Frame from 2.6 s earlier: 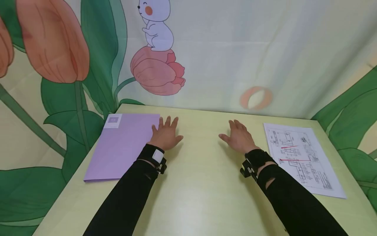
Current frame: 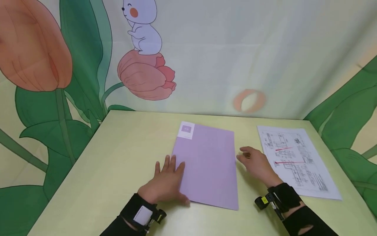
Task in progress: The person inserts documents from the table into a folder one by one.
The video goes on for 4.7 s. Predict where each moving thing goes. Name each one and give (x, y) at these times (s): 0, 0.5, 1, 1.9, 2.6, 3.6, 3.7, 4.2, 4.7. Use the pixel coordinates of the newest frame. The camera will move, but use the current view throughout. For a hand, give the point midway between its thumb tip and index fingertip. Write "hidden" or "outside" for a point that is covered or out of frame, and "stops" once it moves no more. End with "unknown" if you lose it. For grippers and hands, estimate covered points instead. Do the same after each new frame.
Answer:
purple folder: (206, 163) (212, 160) (215, 160) (216, 162) (220, 159) (212, 159) (210, 158) (201, 157) (192, 159)
left hand: (188, 177) (193, 178) (195, 182) (191, 182) (192, 183) (206, 177) (211, 174) (214, 146) (164, 142)
right hand: (236, 151) (241, 151) (239, 151) (242, 156) (245, 147) (229, 136) (225, 134) (212, 147) (215, 163)

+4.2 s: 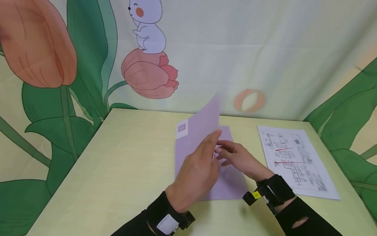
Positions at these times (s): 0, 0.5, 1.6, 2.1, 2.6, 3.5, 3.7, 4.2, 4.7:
purple folder: (203, 154) (195, 157) (189, 157) (190, 160) (190, 164) stops
left hand: (216, 143) (168, 139) (168, 162) (184, 167) (185, 171) (190, 169) (190, 168) unknown
right hand: (214, 145) (216, 161) (221, 162) (223, 164) (225, 167) (210, 157) (201, 164) (197, 169) (197, 169)

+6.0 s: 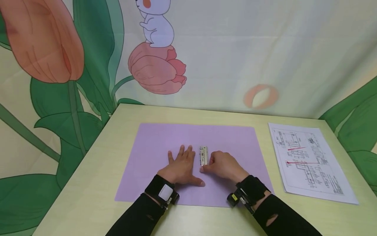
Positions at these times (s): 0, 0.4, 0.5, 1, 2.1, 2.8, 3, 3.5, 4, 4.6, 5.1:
technical drawing sheet with red lines: (307, 161) (307, 161) (307, 161) (307, 161) (307, 161) (307, 161) (307, 161) (307, 161) (306, 159) (306, 159) (303, 145)
right hand: (205, 167) (205, 160) (205, 156) (209, 141) (235, 156) (251, 159) (260, 159) (326, 164) (325, 168) (328, 166) unknown

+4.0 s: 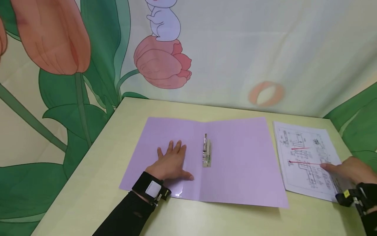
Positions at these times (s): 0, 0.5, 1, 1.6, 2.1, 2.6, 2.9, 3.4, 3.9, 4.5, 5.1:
technical drawing sheet with red lines: (309, 159) (309, 159) (307, 145) (304, 123) (250, 124) (243, 155) (243, 158) (240, 161) stops

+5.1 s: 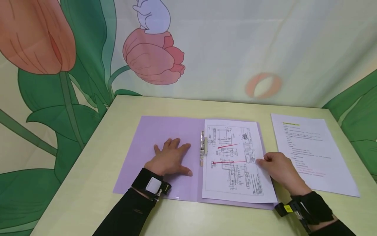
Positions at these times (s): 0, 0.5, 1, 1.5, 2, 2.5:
right hand: (256, 162) (257, 158) (257, 157) (259, 156) (259, 156) (267, 152)

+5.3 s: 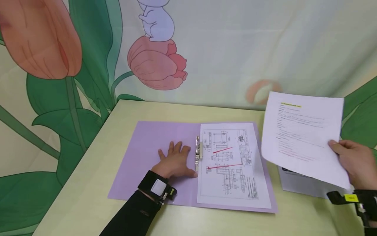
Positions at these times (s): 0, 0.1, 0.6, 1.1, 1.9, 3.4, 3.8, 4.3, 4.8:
text sheet with yellow highlighted title: (303, 136) (286, 139) (241, 160) (238, 161) (231, 162) stops
right hand: (322, 141) (308, 142) (261, 154) (259, 156) (252, 156) (256, 157) (264, 156) (315, 155) (326, 167)

